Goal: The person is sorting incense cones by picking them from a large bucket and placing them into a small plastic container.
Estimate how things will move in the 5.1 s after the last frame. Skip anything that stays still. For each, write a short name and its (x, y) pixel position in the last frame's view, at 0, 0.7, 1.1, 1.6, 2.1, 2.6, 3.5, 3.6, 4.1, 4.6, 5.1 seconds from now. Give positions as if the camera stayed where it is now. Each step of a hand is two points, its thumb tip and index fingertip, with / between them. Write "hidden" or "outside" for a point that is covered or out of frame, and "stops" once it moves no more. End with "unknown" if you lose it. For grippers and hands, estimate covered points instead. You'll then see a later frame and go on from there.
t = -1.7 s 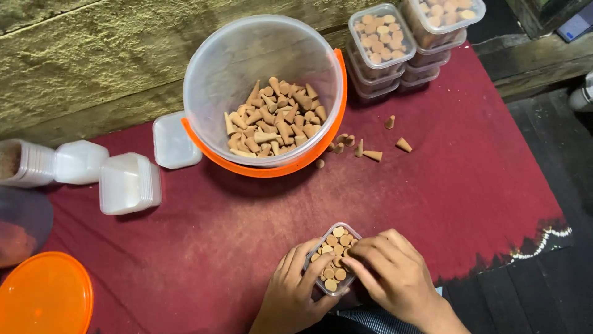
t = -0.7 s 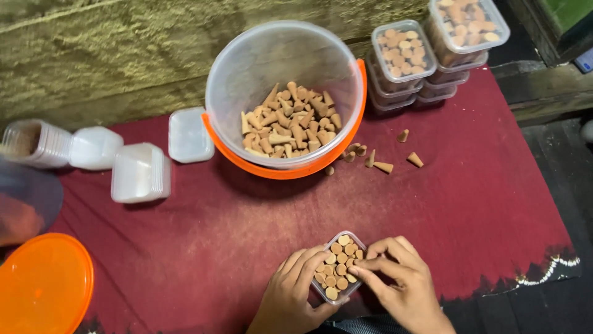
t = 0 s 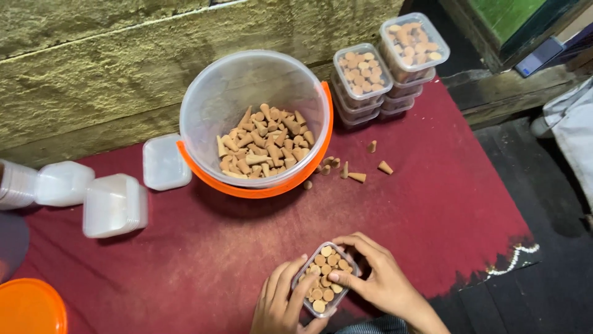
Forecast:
small open plastic container of incense cones: (325, 279) (323, 277) (321, 278) (323, 275) (324, 280) (323, 280) (324, 280) (323, 282) (313, 287) stops
left hand: (331, 308)/(316, 275) (321, 301)/(322, 292) (317, 304)/(321, 296) (329, 310)/(319, 304) (316, 317)/(300, 286) (324, 320)/(300, 274) (331, 321)/(305, 287) (328, 322)/(306, 288) (299, 321)/(295, 272) (314, 318)/(293, 282) (318, 317)/(289, 287)
right hand: (328, 274)/(331, 244) (332, 300)/(335, 279) (331, 313)/(333, 283) (350, 297)/(335, 284) (351, 304)/(349, 268) (340, 311)/(338, 269) (341, 297)/(329, 271) (340, 298)/(329, 275) (336, 314)/(327, 271) (335, 172)/(320, 164) (348, 226)/(347, 215)

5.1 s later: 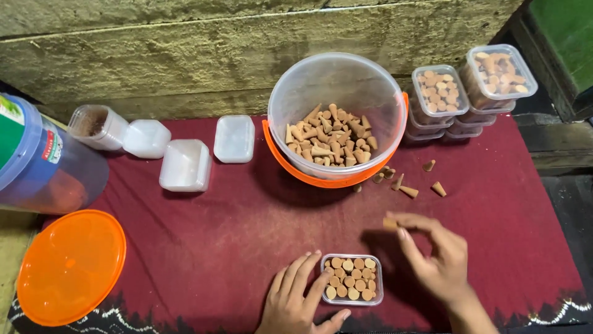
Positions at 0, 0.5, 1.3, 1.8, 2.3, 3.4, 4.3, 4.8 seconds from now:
tan incense cone: (391, 224) (377, 266) (397, 275) (397, 270) (397, 272) (369, 280) (379, 284) (347, 297)
left hand: (350, 310)/(328, 275) (350, 303)/(335, 270) (335, 294)/(333, 280) (346, 297)/(350, 285) (337, 279)/(332, 265) (338, 261)/(333, 255) (327, 294)/(330, 254) (328, 293)/(333, 255)
right hand: (398, 232)/(399, 222) (386, 269)/(387, 262) (393, 280)/(406, 268) (395, 275)/(400, 268) (389, 275)/(395, 265) (371, 289)/(379, 277) (386, 292)/(392, 286) (351, 309)/(355, 305)

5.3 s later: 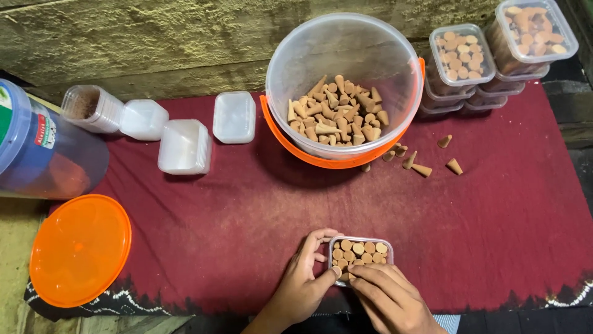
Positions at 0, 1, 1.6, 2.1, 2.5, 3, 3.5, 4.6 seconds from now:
tan incense cone: (353, 276) (429, 228) (433, 234) (353, 277) (349, 277) (405, 238) (412, 208) (412, 208)
tan incense cone: (454, 166) (454, 166) (454, 166) (454, 166) (454, 166) (454, 166) (454, 166) (348, 279)
left hand: (337, 270)/(341, 236) (352, 278)/(377, 242) (355, 274)/(364, 242) (351, 271)/(363, 243) (350, 267)/(362, 241) (341, 274)/(344, 235) (343, 282)/(343, 269) (339, 279)/(337, 265)
right hand: (355, 291)/(352, 280) (438, 238)/(440, 231) (438, 246)/(443, 241) (359, 294)/(360, 283) (352, 294)/(348, 280) (416, 252)/(420, 238) (452, 188)/(452, 178) (347, 286)/(353, 276)

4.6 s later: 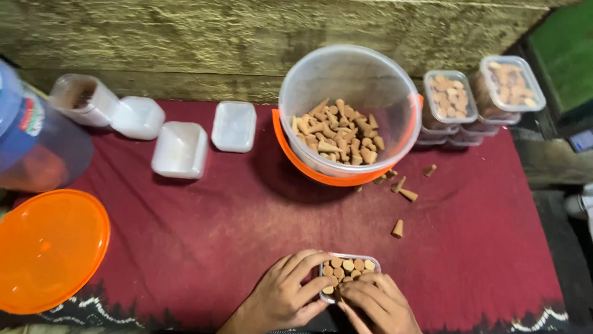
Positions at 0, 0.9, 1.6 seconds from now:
tan incense cone: (339, 295) (418, 220) (411, 218)
left hand: (331, 294)/(331, 280) (322, 147)/(269, 108) (333, 101)/(331, 107)
right hand: (337, 302)/(344, 293) (418, 230)/(422, 224) (411, 227)/(413, 220)

